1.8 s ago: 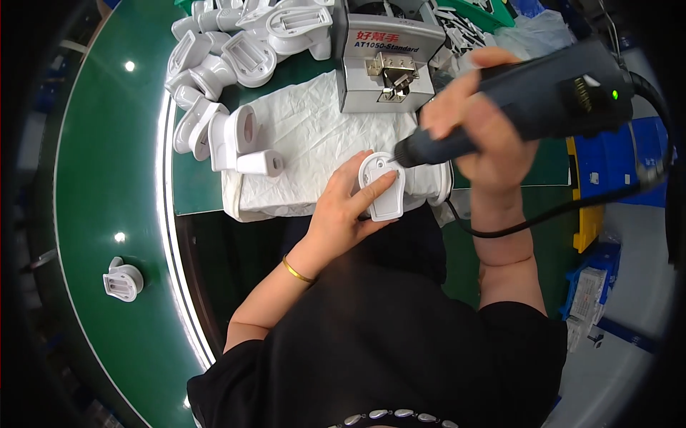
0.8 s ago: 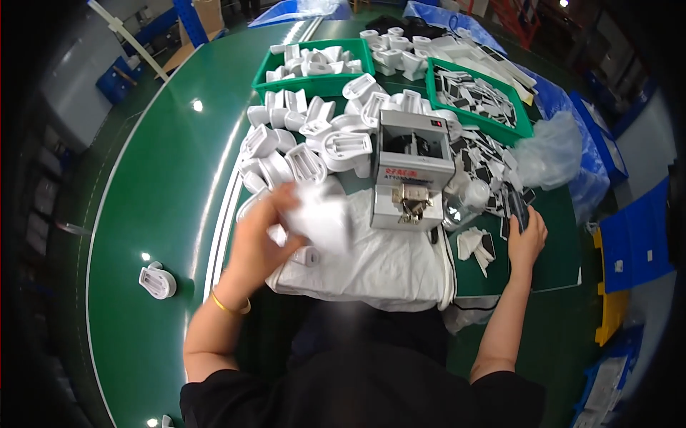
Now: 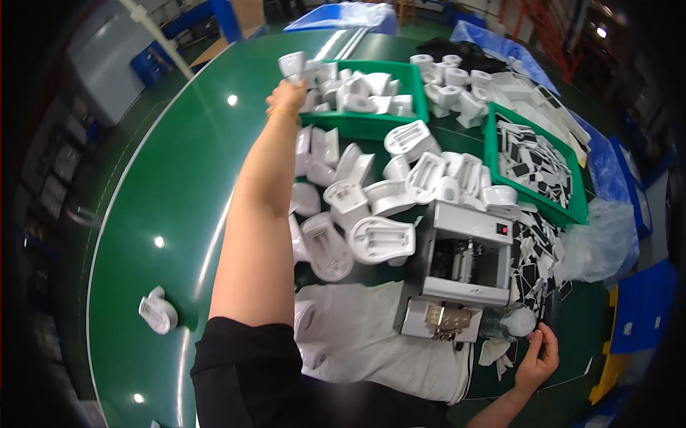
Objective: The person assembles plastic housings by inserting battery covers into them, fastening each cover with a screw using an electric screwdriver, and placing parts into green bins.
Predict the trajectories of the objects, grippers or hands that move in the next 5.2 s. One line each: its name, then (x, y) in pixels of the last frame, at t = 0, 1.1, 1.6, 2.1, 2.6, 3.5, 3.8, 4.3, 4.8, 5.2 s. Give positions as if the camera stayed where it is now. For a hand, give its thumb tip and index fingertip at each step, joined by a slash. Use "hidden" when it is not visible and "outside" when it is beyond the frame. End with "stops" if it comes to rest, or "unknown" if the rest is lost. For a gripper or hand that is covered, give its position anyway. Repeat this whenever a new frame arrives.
white plastic housing: (295, 68) (299, 85) hidden hidden hidden hidden hidden hidden hidden hidden
white plastic housing: (158, 311) (185, 287) (389, 388) (397, 386) (394, 391) (382, 328) (376, 336) (408, 416) (408, 391) (406, 394)
white battery cover: hidden hidden (535, 302) (424, 395) (457, 387) (455, 393) (458, 392) outside (437, 410) (415, 414)
left hand: (304, 84)/(288, 86) (171, 297)/(167, 268) (379, 399)/(393, 371) (401, 402)/(396, 364) (398, 416)/(399, 368) (362, 349)/(406, 335) (352, 353)/(407, 341) outside/(418, 387) (403, 420)/(415, 357) (399, 426)/(418, 367)
right hand: (537, 335)/(540, 326) (562, 323)/(563, 315) (532, 305)/(537, 298) (435, 388)/(443, 370) (473, 382)/(471, 365) (472, 384)/(465, 378) (473, 384)/(467, 377) (470, 420)/(470, 411) (443, 413)/(459, 388) (421, 412)/(429, 395)

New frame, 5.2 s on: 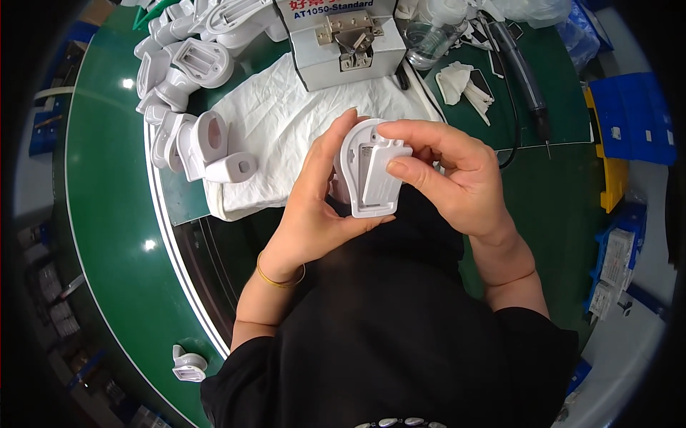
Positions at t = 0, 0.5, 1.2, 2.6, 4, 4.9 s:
black electric screwdriver: (524, 77) (524, 77) (524, 77) outside (456, 63) (534, 54)
white plastic housing: (369, 168) (372, 175) (388, 168) (372, 167) (375, 166) (343, 157)
white battery cover: (385, 175) (380, 184) (393, 184) (378, 174) (381, 174) (348, 165)
left hand: (389, 220)/(351, 113) (390, 221)/(358, 119) (400, 203)/(346, 108) (391, 206)/(389, 154) (392, 202)/(388, 152) (341, 207)/(367, 195)
right hand: (393, 170)/(382, 133) (392, 171)/(379, 140) (398, 174)/(397, 103) outside (354, 86)/(381, 22) (521, 51)/(530, 50)

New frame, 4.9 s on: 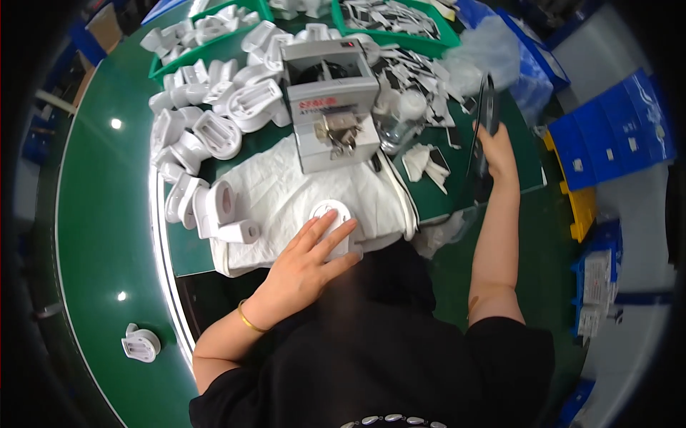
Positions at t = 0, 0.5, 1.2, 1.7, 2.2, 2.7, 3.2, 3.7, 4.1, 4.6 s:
black electric screwdriver: (486, 123) (463, 123) (467, 135) stops
white plastic housing: (333, 227) (197, 94) (172, 44) (178, 40) stops
white plastic housing: (141, 343) (141, 343) (141, 343) (130, 316) (127, 291) (305, 222) (339, 218) (337, 216) (345, 222) (354, 233)
left hand: (330, 266)/(351, 256) (196, 123)/(178, 91) (177, 68)/(159, 66) (139, 322)/(114, 296) (130, 303)/(116, 294) (329, 254)/(275, 183) (355, 239)/(323, 186) (355, 242)/(316, 186) (334, 234)/(311, 189) (369, 268)/(330, 198)
right hand: (474, 123)/(482, 120) (461, 137)/(477, 119) (475, 127)/(478, 114) (439, 142)/(436, 125) (469, 139)/(474, 133) (434, 149)/(440, 134) (372, 214)/(366, 188) (352, 217)/(344, 182) (353, 233)/(356, 174) (432, 162)/(441, 133)

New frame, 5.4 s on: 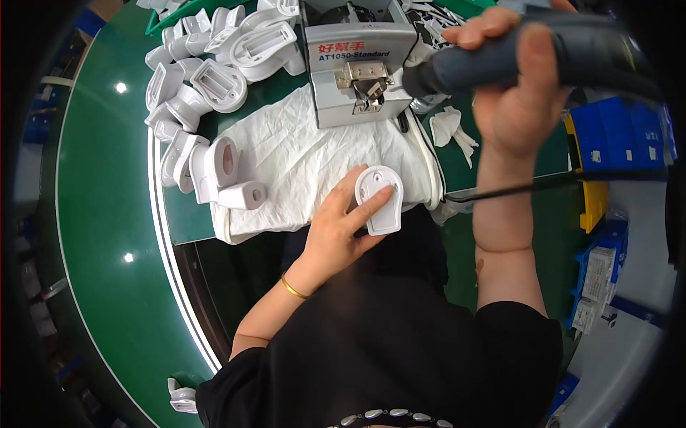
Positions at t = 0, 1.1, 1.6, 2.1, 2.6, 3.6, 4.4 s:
black electric screwdriver: (525, 59) (525, 150) (519, 145) (515, 163) (534, 106) (503, 97) (502, 101)
white plastic housing: (379, 199) (385, 198) (384, 199) (385, 199) (378, 193) outside hidden
left hand: (376, 231)/(390, 191) (380, 231)/(395, 188) (380, 232)/(395, 188) (381, 234)/(394, 191) (369, 230)/(404, 218) outside (209, 27)/(202, 19)
right hand: (527, 34)/outside (418, 167)/(444, 79) (411, 158)/(436, 90) (401, 169)/(419, 102) (535, 80)/(528, 76) (513, 105)/(519, 93) (499, 104)/(495, 94)

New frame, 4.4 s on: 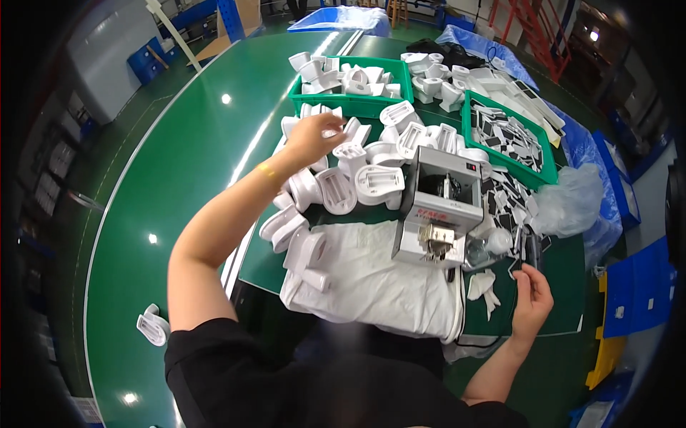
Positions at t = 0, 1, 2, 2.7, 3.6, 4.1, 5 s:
white plastic housing: (153, 325) (153, 325) (303, 338) (443, 327) (429, 313) (425, 318) (430, 319)
white battery cover: hidden hidden hidden hidden (503, 282) (430, 323) (420, 333)
left hand: (342, 136)/(338, 124) (343, 142)/(340, 127) (276, 337)/(283, 274) (414, 363)/(436, 282) (417, 345)/(419, 269) (417, 351)/(429, 284) (416, 332)/(425, 283)
right hand: (522, 274)/(523, 265) (517, 266)/(518, 256) (392, 328)/(401, 302) (443, 334)/(440, 317) (521, 280)/(513, 274) (443, 319)/(444, 301) (425, 330)/(444, 287)

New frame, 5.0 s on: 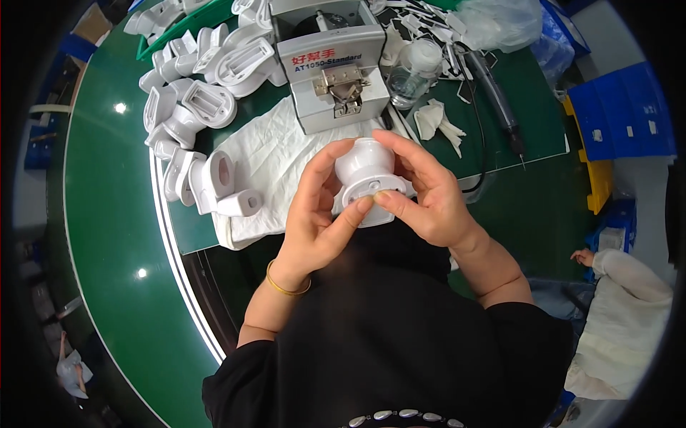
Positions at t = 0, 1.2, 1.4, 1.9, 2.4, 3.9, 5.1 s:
black electric screwdriver: (497, 102) (533, 78) (499, 59) outside hidden (452, 121) (473, 73)
white plastic housing: (369, 184) (355, 200) (355, 203) (342, 199) hidden (355, 199) (356, 199)
white battery cover: (374, 207) (360, 207) (361, 210) (352, 205) hidden (366, 206) (363, 202)
left hand: (368, 207)/(345, 141) (369, 232)/(361, 187) (371, 233)/(364, 188) (372, 224)/(361, 181) (371, 159)/(375, 139) (375, 228)/(368, 185) (373, 223)/(365, 184)
right hand: (379, 199)/(376, 136) (498, 59)/(507, 49) (495, 32)/outside (325, 9)/outside outside (335, 159)/(346, 100) (414, 75)/(411, 27)

